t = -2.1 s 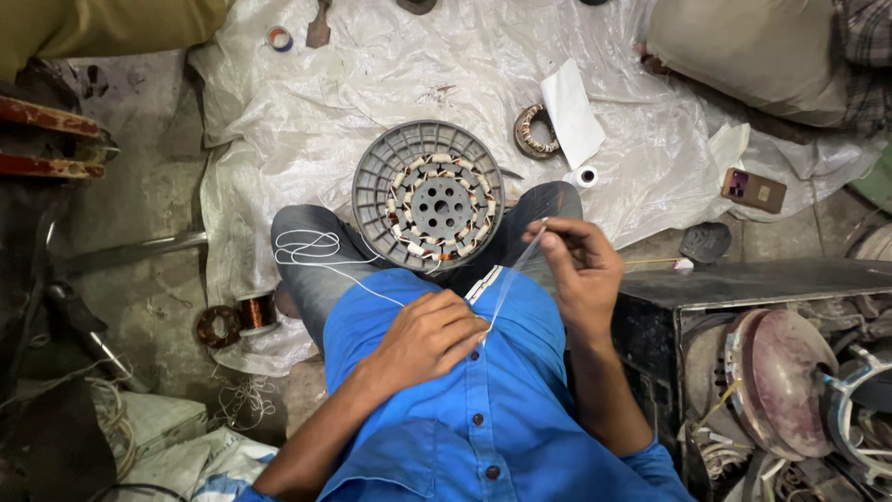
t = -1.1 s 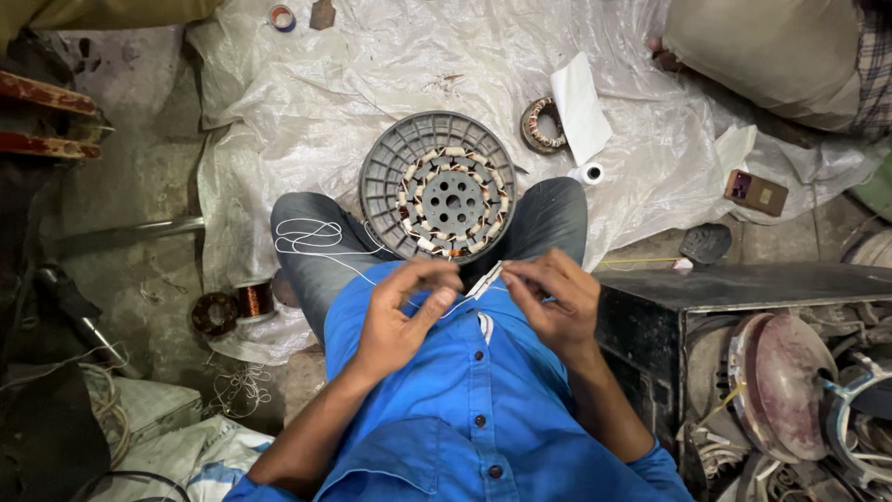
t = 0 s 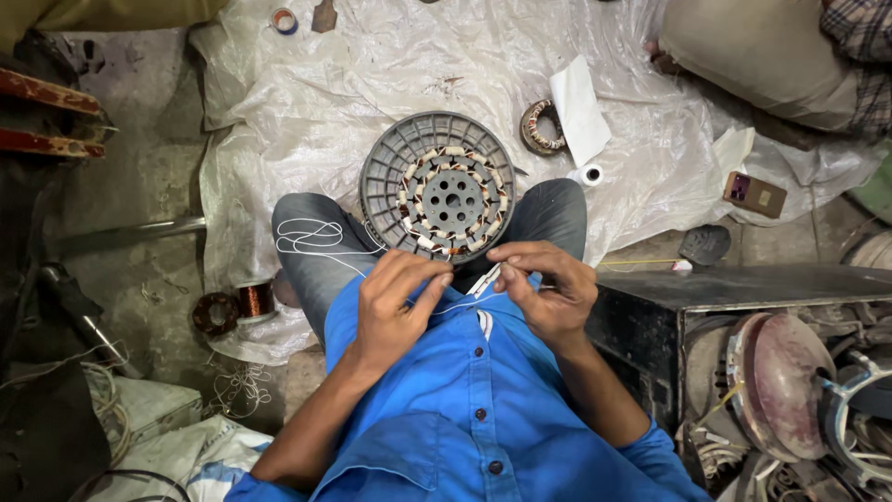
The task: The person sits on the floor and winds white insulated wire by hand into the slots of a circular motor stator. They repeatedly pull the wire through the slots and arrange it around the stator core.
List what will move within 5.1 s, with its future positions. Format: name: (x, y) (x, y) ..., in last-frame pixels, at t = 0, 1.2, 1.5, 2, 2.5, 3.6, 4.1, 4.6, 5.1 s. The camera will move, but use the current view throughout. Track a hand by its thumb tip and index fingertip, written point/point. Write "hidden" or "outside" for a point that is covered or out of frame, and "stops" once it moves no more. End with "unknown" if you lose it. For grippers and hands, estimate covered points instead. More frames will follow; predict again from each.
white insulated wire: (453, 307) (450, 298) (451, 295) (435, 304) (437, 298) (476, 253) (474, 253) (468, 259) (503, 248)
left hand: (448, 277)/(444, 267) (432, 269)/(427, 260) (445, 281)/(455, 265) (451, 299)/(450, 289) (457, 332)/(464, 322) (434, 280)/(453, 284) (439, 284)/(457, 289) stops
right hand: (508, 267)/(514, 261) (475, 220)/(477, 212) (469, 227)/(470, 220) (445, 345)/(447, 341) (477, 333)/(470, 302) (605, 214)/(655, 181) (559, 251)/(556, 249) (486, 271)/(495, 229) (675, 190)/(706, 172)

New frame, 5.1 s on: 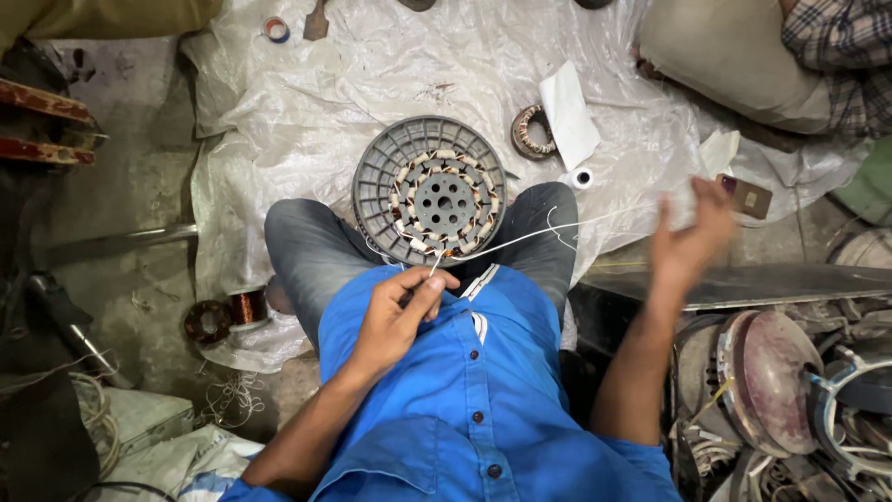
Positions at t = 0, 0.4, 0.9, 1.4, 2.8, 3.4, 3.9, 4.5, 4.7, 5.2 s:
white insulated wire: (495, 248) (463, 260) (477, 252) (524, 243) (453, 239) (443, 231) (449, 229) (460, 254) (540, 254) (484, 259)
left hand: (438, 282)/(455, 289) (434, 286)/(451, 292) (438, 286)/(455, 294) (413, 289)/(429, 287) (431, 265)/(431, 249) (434, 264)/(430, 249) (436, 265)/(436, 246) stops
right hand: (662, 189)/(692, 171) (494, 273)/(489, 275) (504, 253)/(522, 200) (726, 193)/(732, 187) (450, 275)/(450, 269) (447, 244)/(448, 232) (465, 232)/(476, 220) (507, 286)/(499, 287) (756, 258)/(750, 254) (484, 257)/(501, 214)

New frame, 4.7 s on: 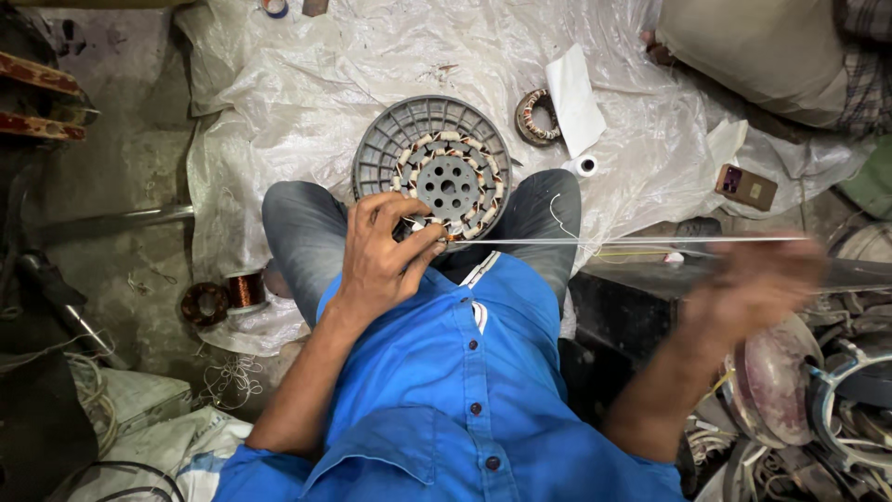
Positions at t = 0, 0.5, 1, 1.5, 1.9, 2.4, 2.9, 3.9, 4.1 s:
white insulated wire: (544, 241) (487, 245) (445, 265) (444, 286) (491, 288) (521, 281) (491, 264) (481, 270) (476, 270)
left hand: (439, 249)/(439, 230) (440, 248)/(438, 231) (440, 250)/(439, 231) (443, 285)/(455, 269) (468, 304)/(469, 290) (471, 312)/(467, 301) (463, 316)/(452, 309) (469, 282)/(465, 265) (463, 282)/(459, 268)
right hand: (764, 249)/(758, 245) (486, 244)/(504, 200) (445, 294)/(434, 272) (444, 321)/(444, 310) (535, 272)/(539, 263) (634, 219)/(632, 200) (526, 176)/(532, 164) (477, 277)/(483, 263) (481, 266)/(491, 255)

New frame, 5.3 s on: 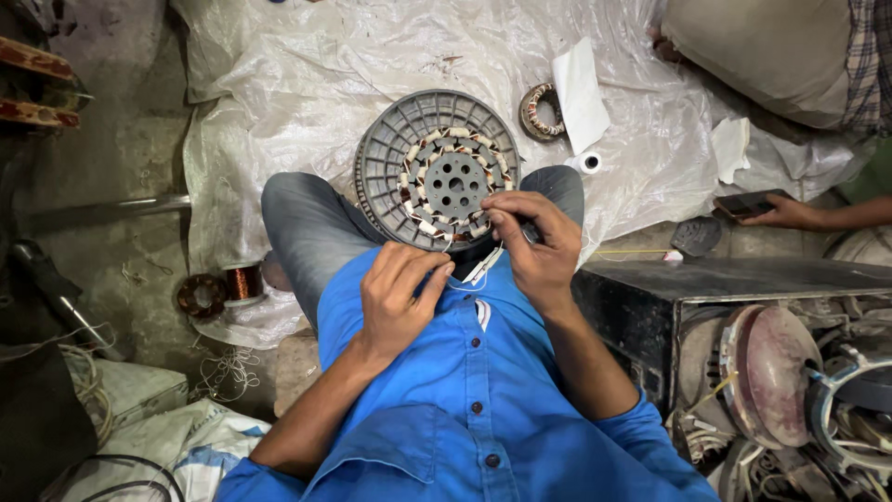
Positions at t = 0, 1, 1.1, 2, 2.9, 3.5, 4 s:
white insulated wire: (467, 272) (469, 267) (470, 265) (441, 292) (512, 259) (481, 259) (476, 250)
left hand: (449, 266)/(443, 259) (455, 267)/(446, 241) (454, 262)/(453, 244) (455, 329)/(453, 324) (374, 258)/(407, 276) (413, 277)/(442, 290) (439, 289)/(459, 299)
right hand: (495, 210)/(495, 203) (472, 215)/(470, 205) (468, 217)/(467, 205) (474, 391)/(453, 358) (866, 215)/(870, 207) (527, 252)/(522, 246) (502, 244)/(511, 203)

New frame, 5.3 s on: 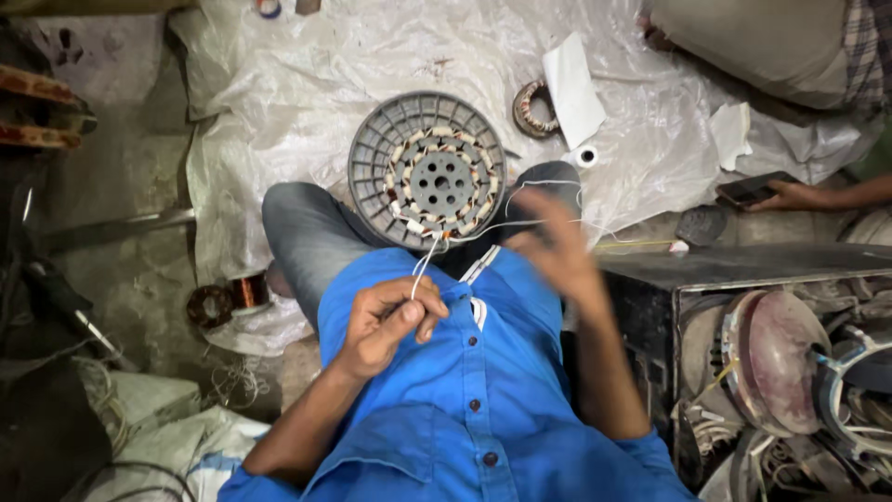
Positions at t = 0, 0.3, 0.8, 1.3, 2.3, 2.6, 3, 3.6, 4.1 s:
left hand: (414, 309)/(440, 315) (392, 313)/(426, 307) (413, 291)/(446, 281) (444, 241)/(447, 222) (446, 251)/(448, 232) (445, 249)/(445, 228) (438, 246)/(436, 229) stops
right hand: (514, 243)/(523, 200) (581, 235)/(571, 234) (476, 266)/(480, 243) (459, 264)/(464, 255) (471, 261)/(478, 257) (467, 261)/(476, 257) (461, 267)/(465, 262) (454, 272)/(457, 267) (453, 275)/(451, 266)

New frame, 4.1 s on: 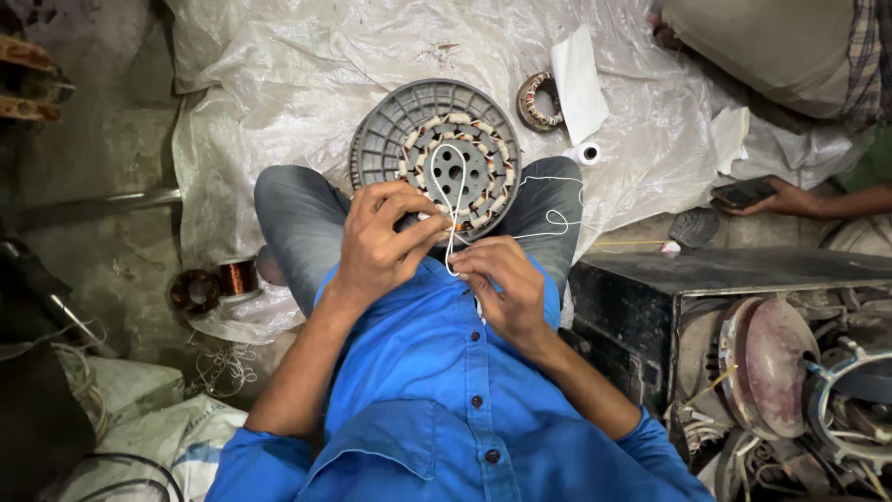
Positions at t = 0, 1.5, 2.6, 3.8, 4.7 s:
white insulated wire: (453, 230) (453, 221) (455, 201) (479, 321) (452, 288)
right hand: (460, 272)/(459, 262) (447, 186)/(451, 174) (476, 230)/(501, 235) (504, 255)/(521, 228) (446, 290)/(443, 283)

